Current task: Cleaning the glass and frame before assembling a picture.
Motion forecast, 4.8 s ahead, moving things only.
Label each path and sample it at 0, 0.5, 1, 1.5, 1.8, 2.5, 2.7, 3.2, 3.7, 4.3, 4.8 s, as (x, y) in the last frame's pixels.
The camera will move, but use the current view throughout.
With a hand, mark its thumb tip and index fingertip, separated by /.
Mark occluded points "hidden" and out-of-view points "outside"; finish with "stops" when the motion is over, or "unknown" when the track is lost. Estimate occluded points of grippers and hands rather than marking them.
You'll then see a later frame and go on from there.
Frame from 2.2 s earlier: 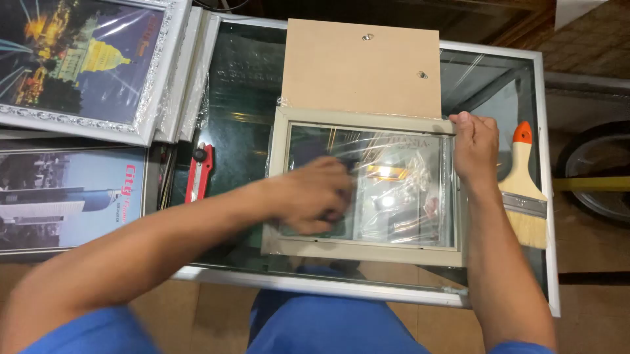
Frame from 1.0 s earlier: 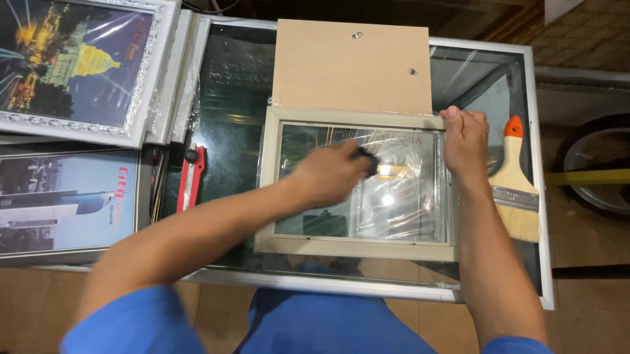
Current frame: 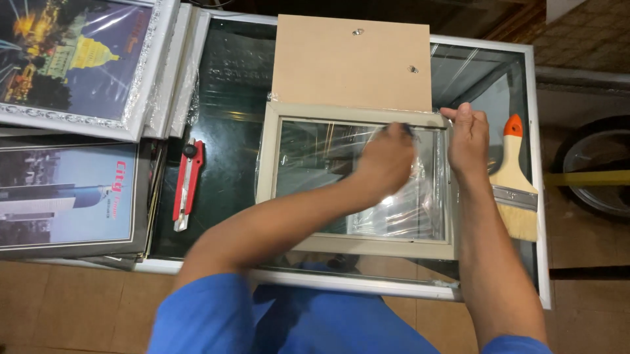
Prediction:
dark blue cleaning cloth: (400, 136) (322, 133) (374, 160) (330, 135) (348, 135) (291, 141) (342, 133) (371, 142) (384, 144) (291, 138) (421, 142)
left hand: (400, 154)/(399, 145) (319, 150)/(313, 141) (407, 164)/(407, 161) (330, 156)/(325, 149) (355, 157)/(347, 144) (290, 153)/(282, 134) (340, 156)/(337, 143) (364, 157)/(361, 148) (392, 157)/(388, 154) (286, 152)/(278, 137) (429, 158)/(427, 153)

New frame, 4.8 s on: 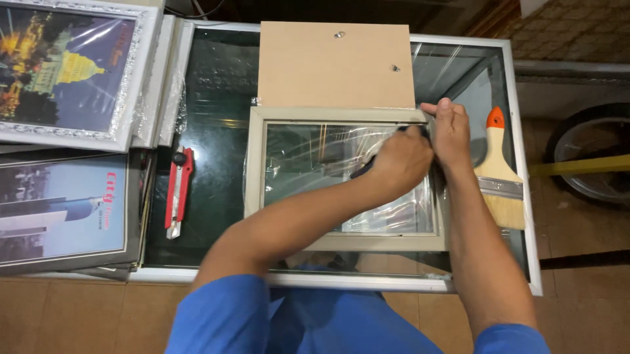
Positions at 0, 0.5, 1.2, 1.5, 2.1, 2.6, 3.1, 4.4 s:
dark blue cleaning cloth: (408, 136) (281, 136) (328, 149) (296, 136) (415, 127) (422, 167) (394, 150) (292, 186)
left hand: (417, 151)/(415, 146) (282, 155)/(272, 136) (326, 169)/(325, 148) (299, 155)/(291, 137) (416, 143)/(414, 136) (403, 179)/(411, 171) (383, 162)/(387, 152) (290, 209)/(308, 213)

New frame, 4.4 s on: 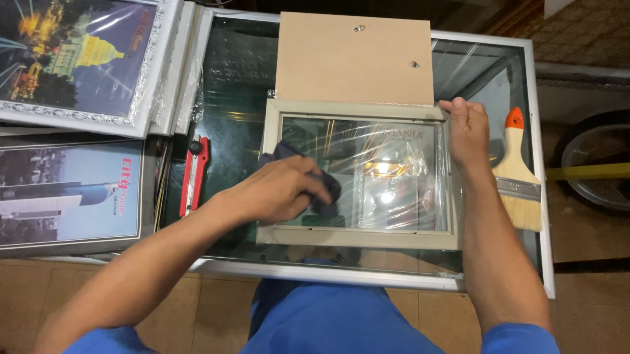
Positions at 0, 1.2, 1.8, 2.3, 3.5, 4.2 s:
dark blue cleaning cloth: (307, 177) (301, 157) (408, 177) (320, 135) (382, 190) (372, 194)
left hand: (304, 200)/(322, 205) (285, 103)/(283, 102) stops
right hand: (458, 101)/(441, 101) (302, 170)/(295, 146) (420, 181)/(426, 163) (312, 148)/(313, 136) (373, 209)/(380, 195) (365, 221)/(368, 193)

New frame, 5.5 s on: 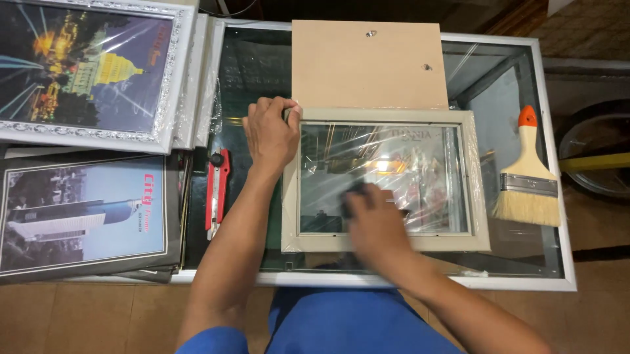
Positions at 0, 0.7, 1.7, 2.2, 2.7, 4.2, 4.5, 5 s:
dark blue cleaning cloth: (354, 200) (336, 195) (419, 159) (368, 143) (325, 167) (410, 140) (366, 198) (434, 182)
right hand: (351, 224)/(348, 200) (334, 218)/(330, 194) (411, 175)/(419, 151) (364, 157)/(365, 134) (323, 189)/(319, 165) (402, 156)/(408, 134) (358, 220)/(358, 199) (427, 200)/(439, 179)

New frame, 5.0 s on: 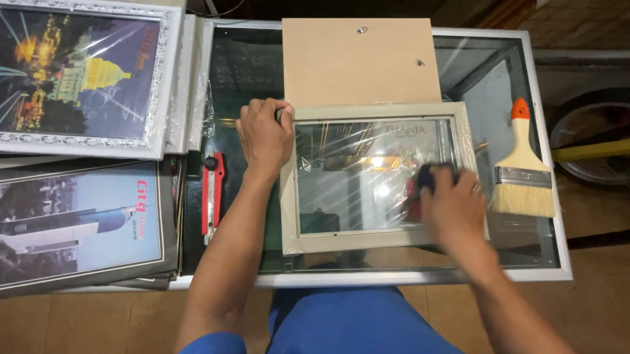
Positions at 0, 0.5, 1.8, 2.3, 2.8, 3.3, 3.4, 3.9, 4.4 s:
dark blue cleaning cloth: (431, 178) (414, 150) (391, 153) (371, 162) (398, 168) (379, 150) (404, 167) (348, 192) (346, 189)
right hand: (425, 196)/(436, 174) (406, 165)/(415, 145) (384, 171)/(388, 150) (371, 183)/(369, 160) (393, 183)/(400, 174) (377, 167)/(382, 149) (401, 185)/(408, 173) (349, 213)/(347, 191) (345, 212)/(345, 192)

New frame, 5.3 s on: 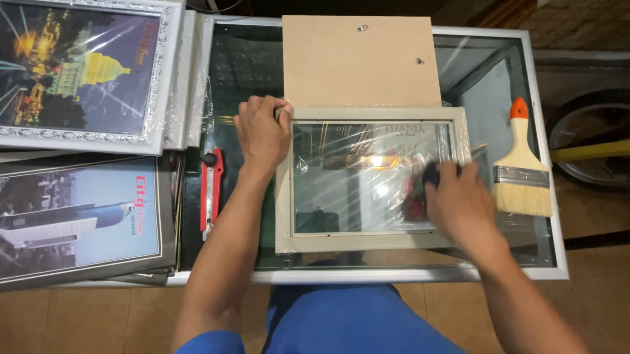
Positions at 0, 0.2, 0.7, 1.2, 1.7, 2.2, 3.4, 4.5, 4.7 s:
dark blue cleaning cloth: (436, 175) (349, 201) (438, 176) (308, 164) (412, 137) (445, 211) (307, 186) (439, 154) (333, 151)
right hand: (429, 188)/(442, 173) (343, 224)/(345, 211) (436, 197)/(438, 176) (310, 179)/(310, 164) (407, 148)/(411, 132) (456, 236)/(441, 212) (314, 211)/(300, 175) (433, 164)/(445, 150) (329, 164)/(339, 147)

